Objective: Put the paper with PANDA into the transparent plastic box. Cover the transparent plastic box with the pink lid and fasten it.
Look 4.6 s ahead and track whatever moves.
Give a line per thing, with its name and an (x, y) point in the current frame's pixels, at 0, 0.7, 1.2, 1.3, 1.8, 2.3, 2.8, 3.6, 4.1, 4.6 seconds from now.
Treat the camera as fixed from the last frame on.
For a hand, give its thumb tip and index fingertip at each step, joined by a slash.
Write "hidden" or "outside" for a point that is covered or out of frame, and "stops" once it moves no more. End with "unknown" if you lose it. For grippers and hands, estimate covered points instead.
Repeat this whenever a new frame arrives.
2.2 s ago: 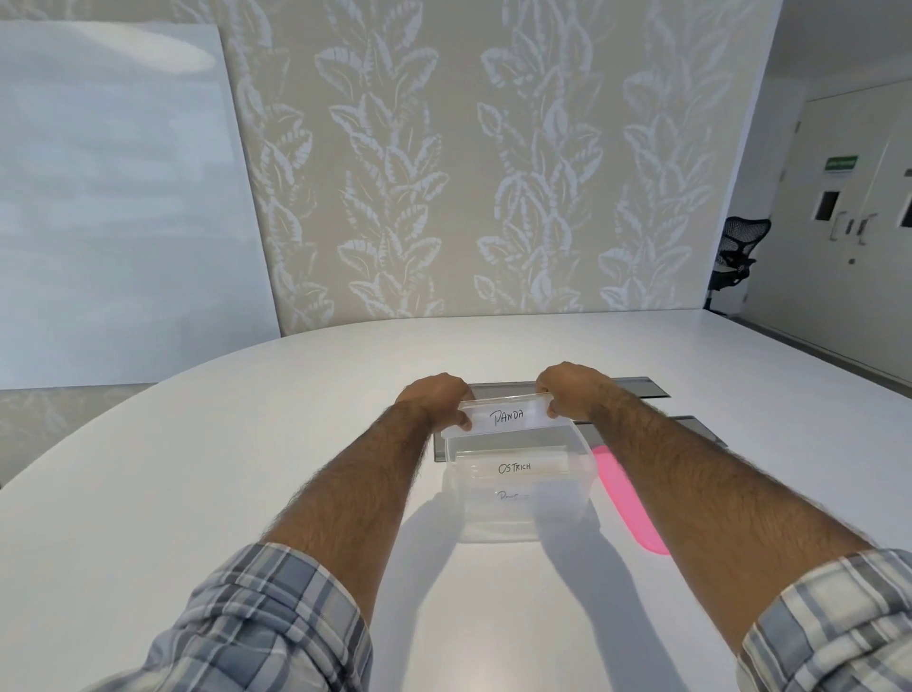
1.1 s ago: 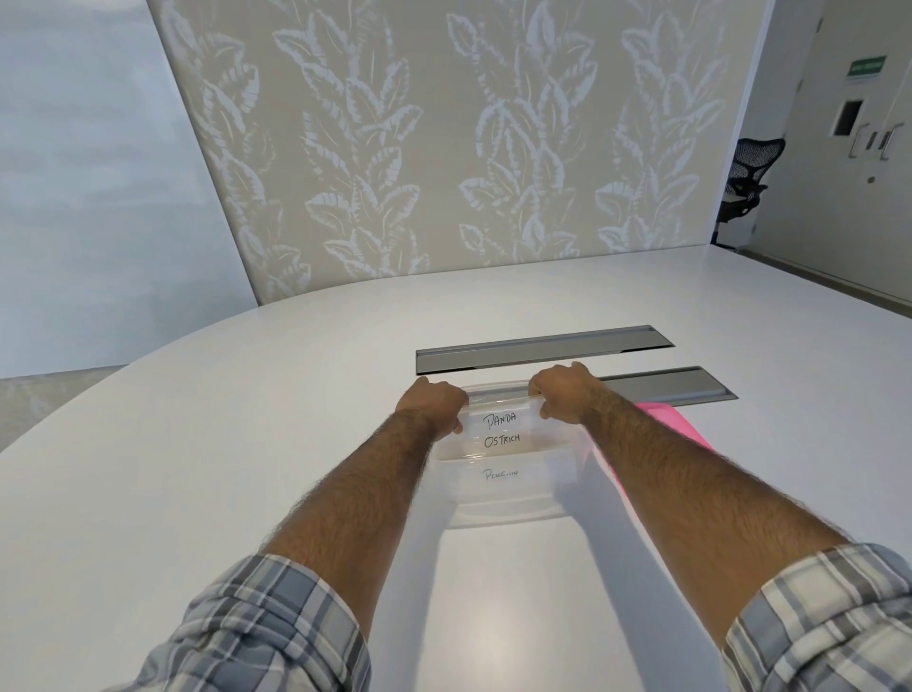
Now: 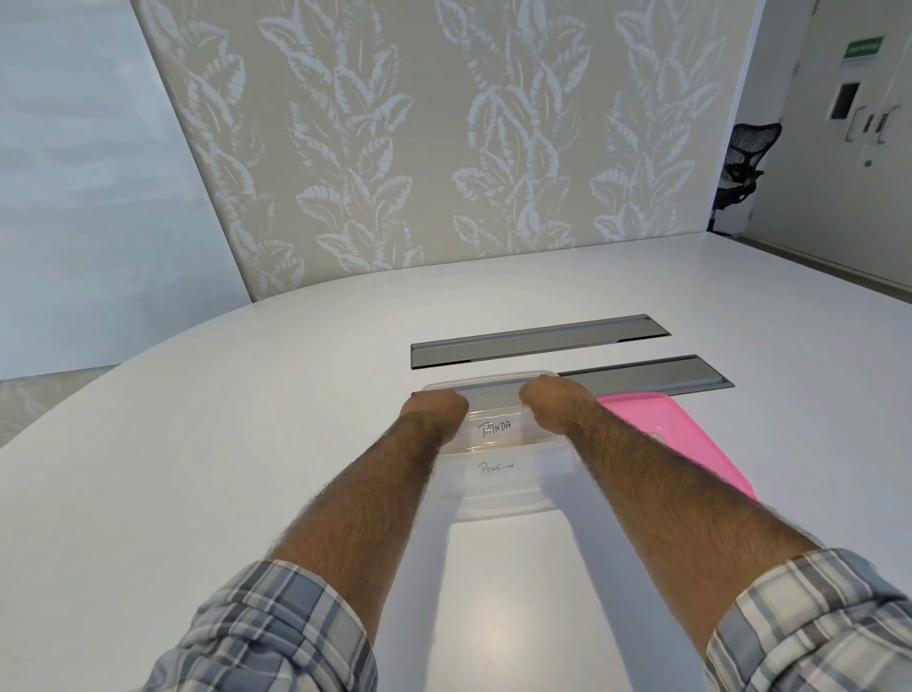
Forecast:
pink plastic lid: (667, 437) (667, 437) (667, 437) (667, 437) (667, 437) (667, 437) (662, 453) (681, 407) (630, 348) (528, 350)
left hand: (436, 421)/(442, 417) (460, 409)/(448, 386) (535, 423)/(524, 372) (557, 427)/(541, 370) (659, 433)/(623, 383) (661, 463)/(619, 442) (650, 464)/(615, 449) (664, 442)/(632, 392) (603, 372)/(586, 328) (460, 347)/(453, 320)
right hand: (553, 396)/(536, 404) (530, 414)/(535, 387) (575, 442)/(590, 374) (602, 448)/(619, 377) (692, 417)/(700, 358) (697, 439)/(702, 410) (690, 449)/(709, 445) (712, 407)/(720, 416) (672, 358)/(668, 363) (587, 315)/(588, 321)

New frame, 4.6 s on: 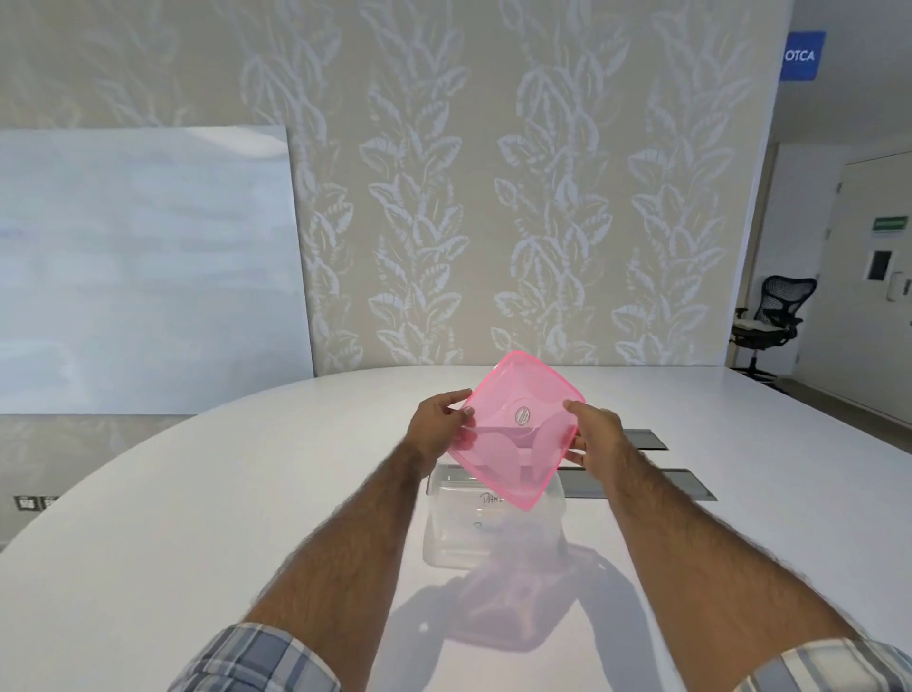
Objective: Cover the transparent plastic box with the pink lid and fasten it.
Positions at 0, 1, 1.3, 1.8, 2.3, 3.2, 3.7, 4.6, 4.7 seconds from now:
pink plastic lid: (519, 428) (510, 451) (514, 444) (493, 474) (497, 487) stops
left hand: (465, 414)/(464, 397) (450, 406)/(451, 411) (443, 413)/(440, 426) (432, 442)/(427, 452) (438, 451)/(432, 462) (444, 453)/(438, 464) (439, 445)/(440, 454) stops
right hand: (559, 405)/(563, 411) (546, 402)/(550, 403) (559, 410)/(561, 411) (542, 439)/(550, 453) (547, 452)/(553, 465) stops

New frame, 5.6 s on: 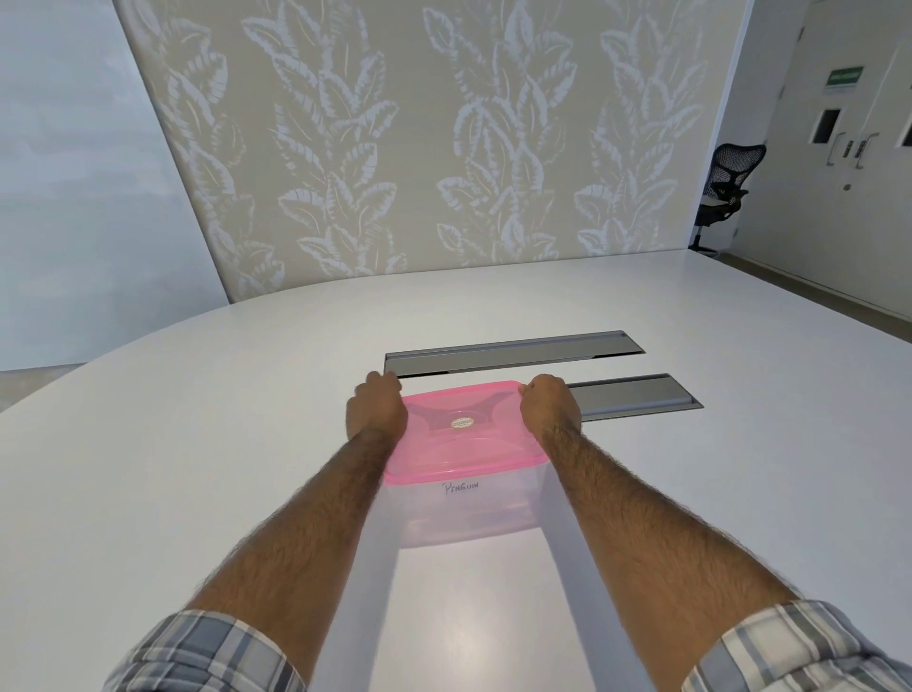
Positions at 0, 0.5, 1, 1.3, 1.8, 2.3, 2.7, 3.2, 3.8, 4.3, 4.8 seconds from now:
left hand: (393, 395)/(397, 388) (447, 407)/(411, 387) (447, 410)/(409, 387) (448, 412)/(409, 387) (464, 421)/(436, 388) (470, 431)/(436, 390) (471, 432)/(437, 390) (471, 432)/(437, 390) (471, 431)/(437, 390) (471, 430)/(436, 388) (463, 417)/(427, 381)
right hand: (524, 387)/(531, 399) (533, 389)/(542, 414) (544, 399)/(548, 426) (546, 401)/(548, 428) (544, 407)/(544, 429) (518, 377)/(524, 392) (505, 362)/(522, 377) (519, 371)/(519, 382) (515, 375)/(521, 388) (508, 371)/(519, 379) (492, 361)/(513, 377)

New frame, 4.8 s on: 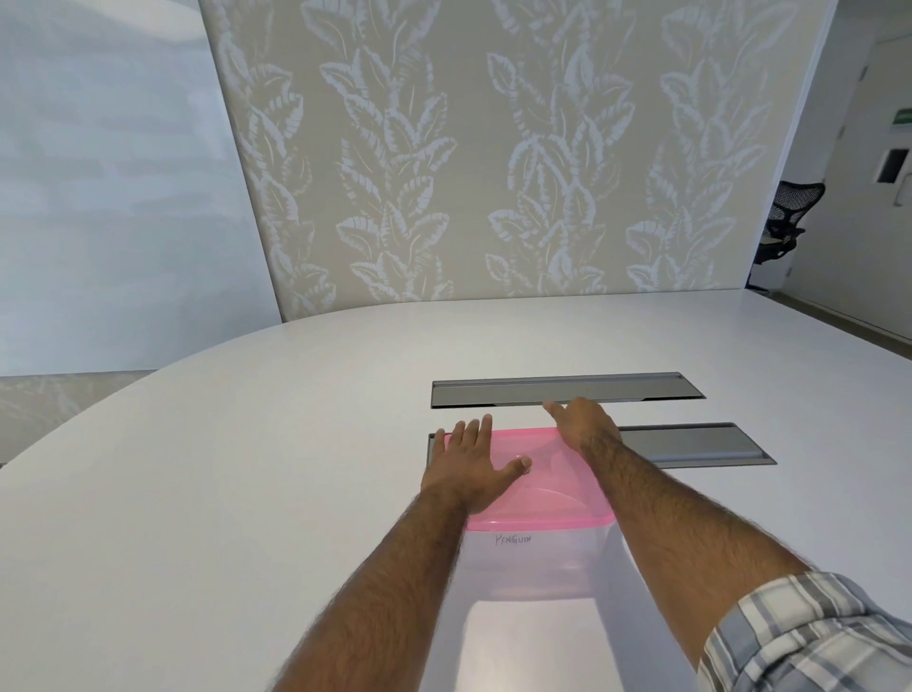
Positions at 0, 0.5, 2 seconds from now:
left hand: (523, 457)/(483, 416) (528, 458)/(482, 410) (506, 451)/(482, 419)
right hand: (550, 399)/(570, 417) (549, 406)/(568, 411) (536, 451)/(556, 426)

